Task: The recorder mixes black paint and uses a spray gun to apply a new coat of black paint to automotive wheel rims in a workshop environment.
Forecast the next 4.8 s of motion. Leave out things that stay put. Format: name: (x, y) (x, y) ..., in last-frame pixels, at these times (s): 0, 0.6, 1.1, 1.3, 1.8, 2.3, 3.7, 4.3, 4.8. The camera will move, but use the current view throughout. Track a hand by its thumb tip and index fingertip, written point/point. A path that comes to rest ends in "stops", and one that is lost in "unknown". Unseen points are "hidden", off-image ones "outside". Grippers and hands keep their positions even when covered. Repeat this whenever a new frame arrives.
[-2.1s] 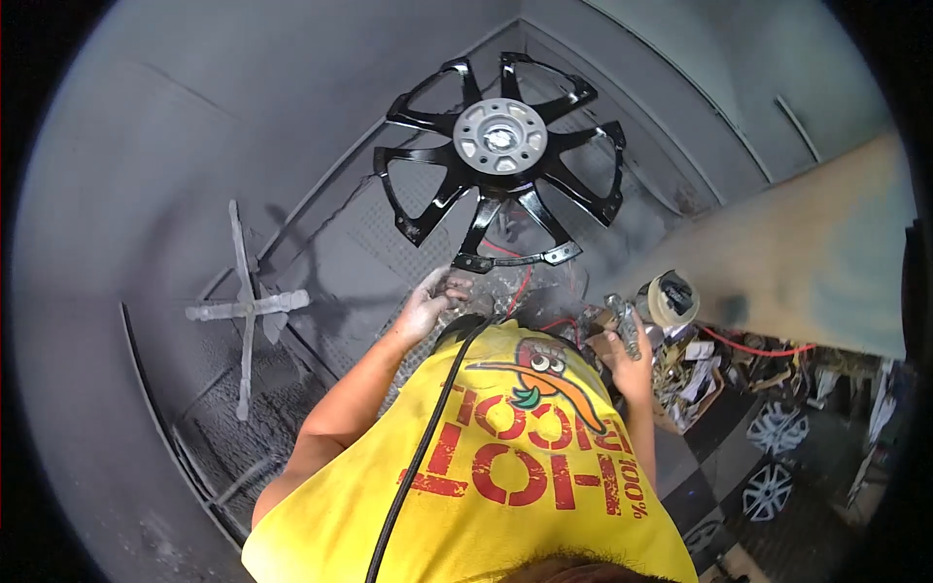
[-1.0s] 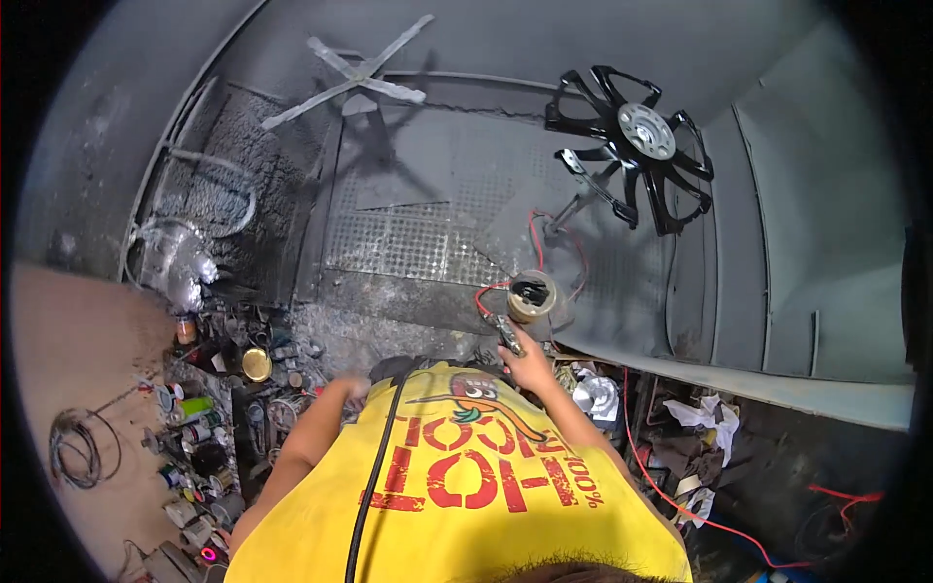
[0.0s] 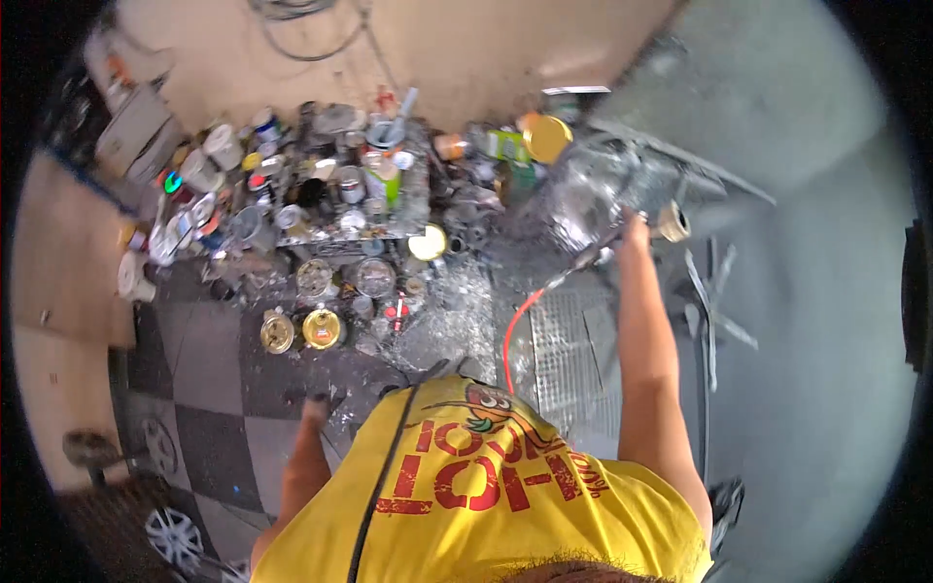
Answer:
spoked wheel rim center: (725, 510) (725, 510) (725, 510) (725, 510) (725, 510) (725, 510) (717, 520) (707, 519) (709, 517)
paint spray gun with cup: (652, 224) (621, 165) (615, 173) stops
left hand: (328, 396)/(330, 393) (394, 454)/(390, 451) (352, 335)/(348, 331) (418, 355)/(416, 345) (468, 420)/(469, 413) (395, 470)/(392, 460) (702, 456)/(691, 465) (716, 452)/(707, 464) (716, 454)/(708, 465)
right hand: (627, 209)/(619, 207) (612, 141)/(599, 151) (572, 230)/(592, 218) (511, 363)/(520, 342) (527, 455)/(532, 445) (504, 533)/(508, 527) (717, 533)/(723, 534) (722, 525)/(731, 526) (715, 519)/(728, 514)

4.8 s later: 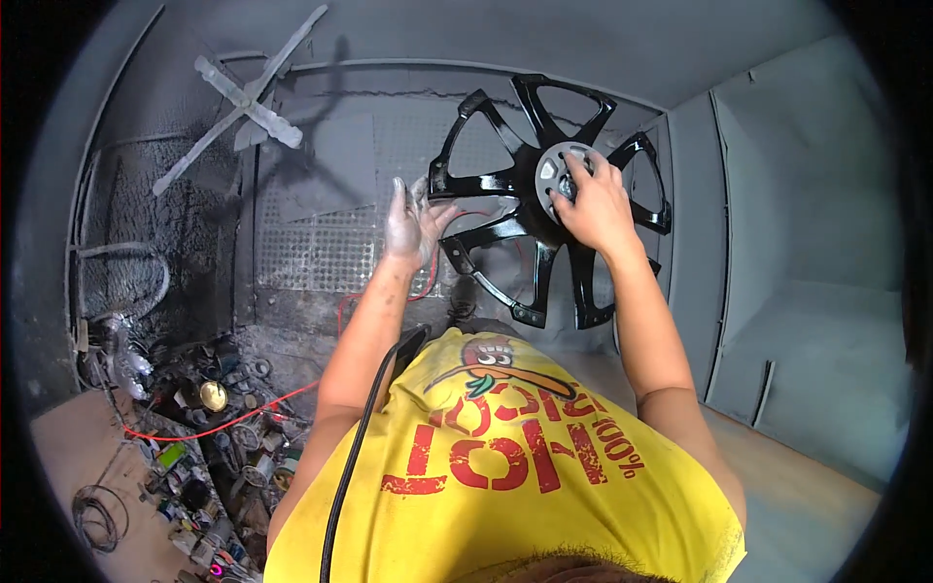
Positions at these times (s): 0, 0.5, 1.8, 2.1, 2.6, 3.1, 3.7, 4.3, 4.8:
spoked wheel rim center: (563, 187) (555, 192) (567, 190) (568, 191) (567, 191) (618, 173) (654, 169) (574, 182) (581, 193)
left hand: (393, 179)/(436, 174) (431, 240)/(477, 238) (456, 70)/(471, 101) (468, 66)/(475, 104) (474, 59)/(480, 107) (471, 13)/(501, 60) outside (380, 113)/(408, 103) (392, 268)/(388, 274)
right hand: (560, 197)/(574, 155) (570, 216)/(554, 156) (694, 245)/(654, 232) (694, 249)/(654, 232) (693, 255)/(655, 225) (757, 246)/(714, 202) (797, 273)/(791, 194) (723, 235)/(695, 192) (636, 277)/(606, 257)

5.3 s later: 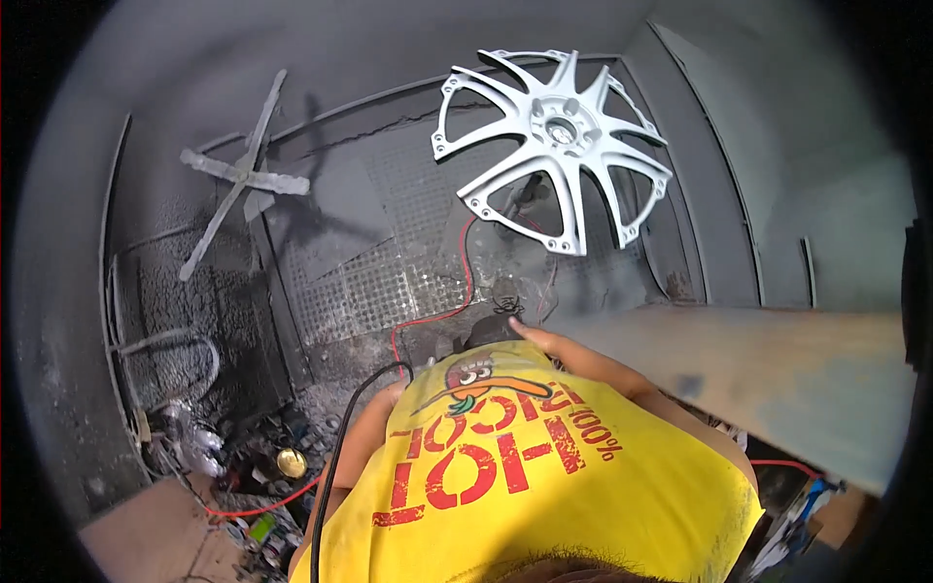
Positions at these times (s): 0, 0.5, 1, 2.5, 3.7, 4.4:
paint spray gun with cup: (155, 434) (155, 434) (155, 434) (401, 336) (627, 252) (639, 119)
left hand: (450, 343)/(449, 344) (477, 370)/(484, 326) (369, 457)/(356, 447) (371, 404)/(353, 386) (549, 193)/(563, 151) (531, 174)/(554, 142)
right hand: (510, 322)/(504, 332) (493, 292)/(442, 306) (507, 401)/(507, 383) (352, 364)/(393, 328) (585, 282)/(602, 239) (607, 162)/(622, 151)

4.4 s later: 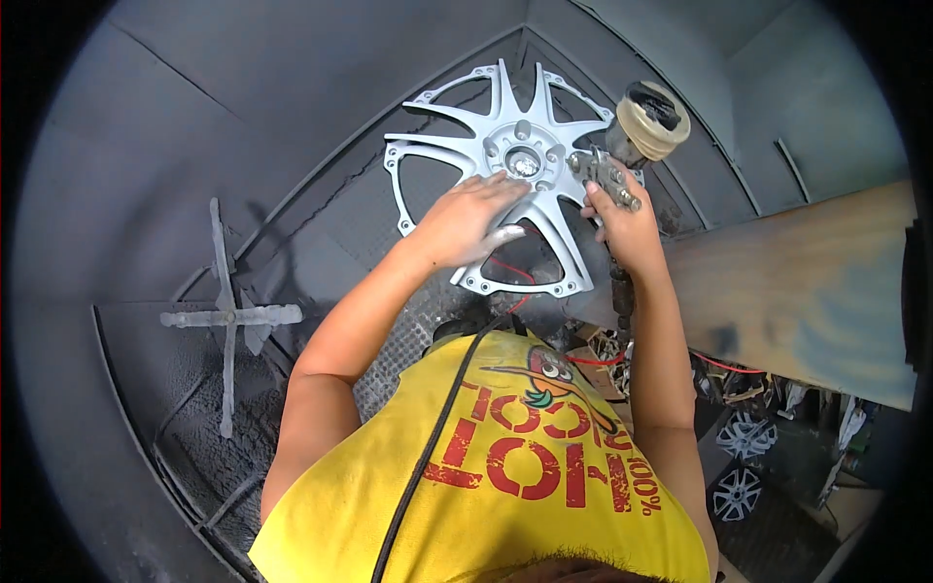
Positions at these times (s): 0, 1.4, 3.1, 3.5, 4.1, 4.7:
spoked wheel rim center: (520, 162) (535, 176) (514, 165) (536, 173) stops
paint spray gun with cup: (620, 163) (809, 549) (800, 499) (795, 473) (815, 457) (773, 428)
left hand: (516, 232)/(524, 186) (564, 296)/(573, 292) (399, 267)/(421, 267) (519, 293)/(557, 303) (442, 294)/(479, 302) (466, 300)/(506, 309)
right hand: (588, 193)/(595, 167) (757, 387)/(757, 343) (741, 358)/(751, 324) (720, 388)/(722, 341) (736, 346)/(748, 316) (700, 377)/(710, 349)

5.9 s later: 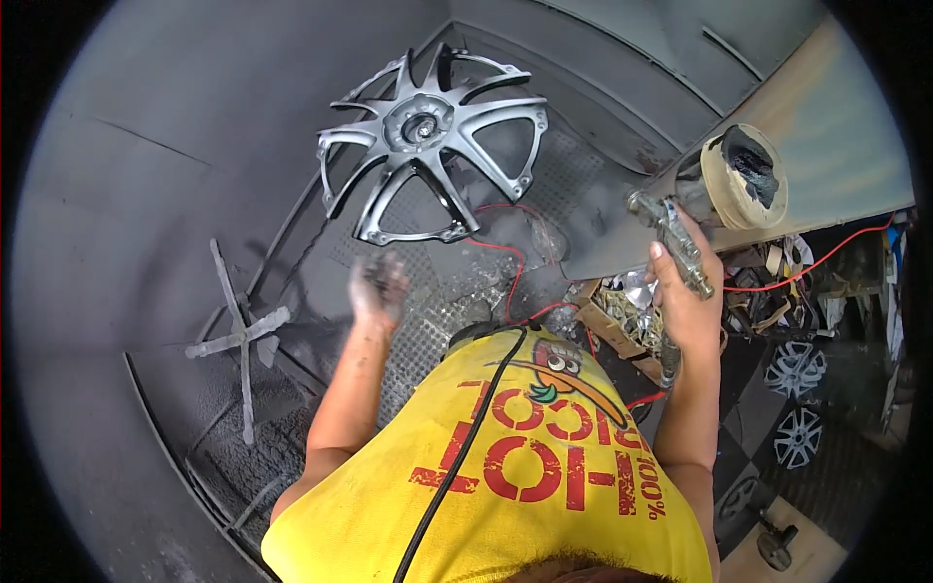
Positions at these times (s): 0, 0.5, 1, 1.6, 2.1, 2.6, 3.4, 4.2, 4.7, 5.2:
paint spray gun with cup: (688, 226) (637, 218) (603, 241) (563, 254) (609, 243) (576, 288) (583, 290) (576, 285) (607, 232) (563, 107)
left hand: (360, 259)/(383, 253) (484, 256)/(483, 231) (454, 268)/(443, 245) (485, 260)/(471, 233) (431, 271)/(417, 250) (485, 294)/(483, 271) (484, 288)/(476, 262) (495, 288)/(495, 265) (415, 250)/(409, 235) (394, 250)/(383, 229)
right hand: (654, 246)/(665, 210) (610, 250)/(609, 202) (580, 294)/(571, 246) (550, 308)/(537, 261) (581, 286)/(581, 238) (559, 346)/(548, 299) (563, 340)/(554, 293) (559, 341)/(546, 289) (580, 271)/(583, 221) (540, 157)/(543, 111)

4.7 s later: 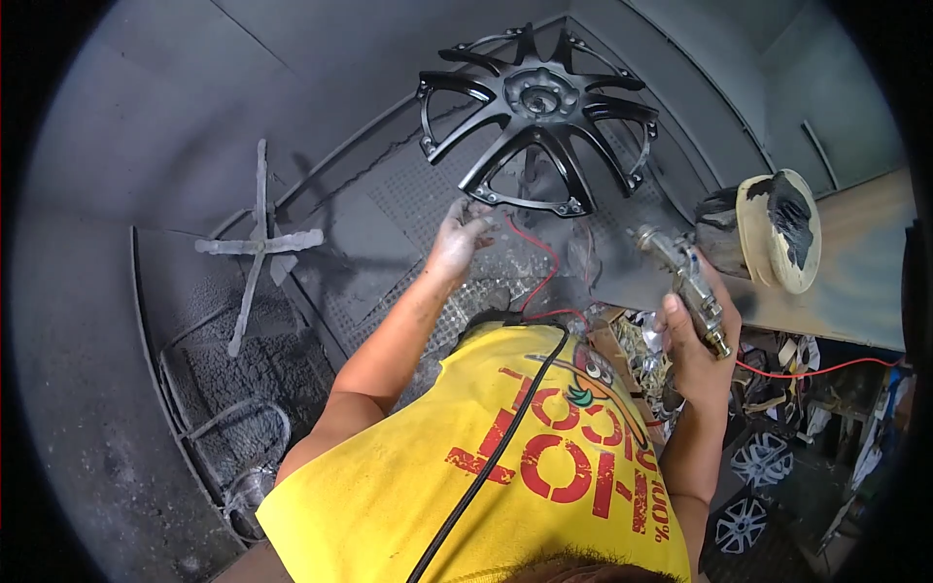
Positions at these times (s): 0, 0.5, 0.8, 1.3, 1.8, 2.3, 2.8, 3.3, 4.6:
paint spray gun with cup: (700, 274) (713, 153) (722, 139) (700, 129) (702, 168) (766, 266) (727, 318) (715, 326) (631, 177)
left hand: (487, 219)/(484, 201) (462, 211)/(455, 187) (458, 199)/(464, 175) (560, 301)/(580, 267) (493, 254)/(494, 234) (417, 190)/(420, 169) (426, 204)/(434, 180) (503, 297)/(523, 277) (512, 291)/(518, 276)
right hand: (668, 299)/(680, 255) (682, 186)/(687, 146) (705, 170)/(703, 134) (680, 160)/(680, 132) (688, 199)/(682, 163) (740, 280)/(748, 255) (702, 349)/(705, 311) (694, 349)/(700, 317) (612, 217)/(606, 179)

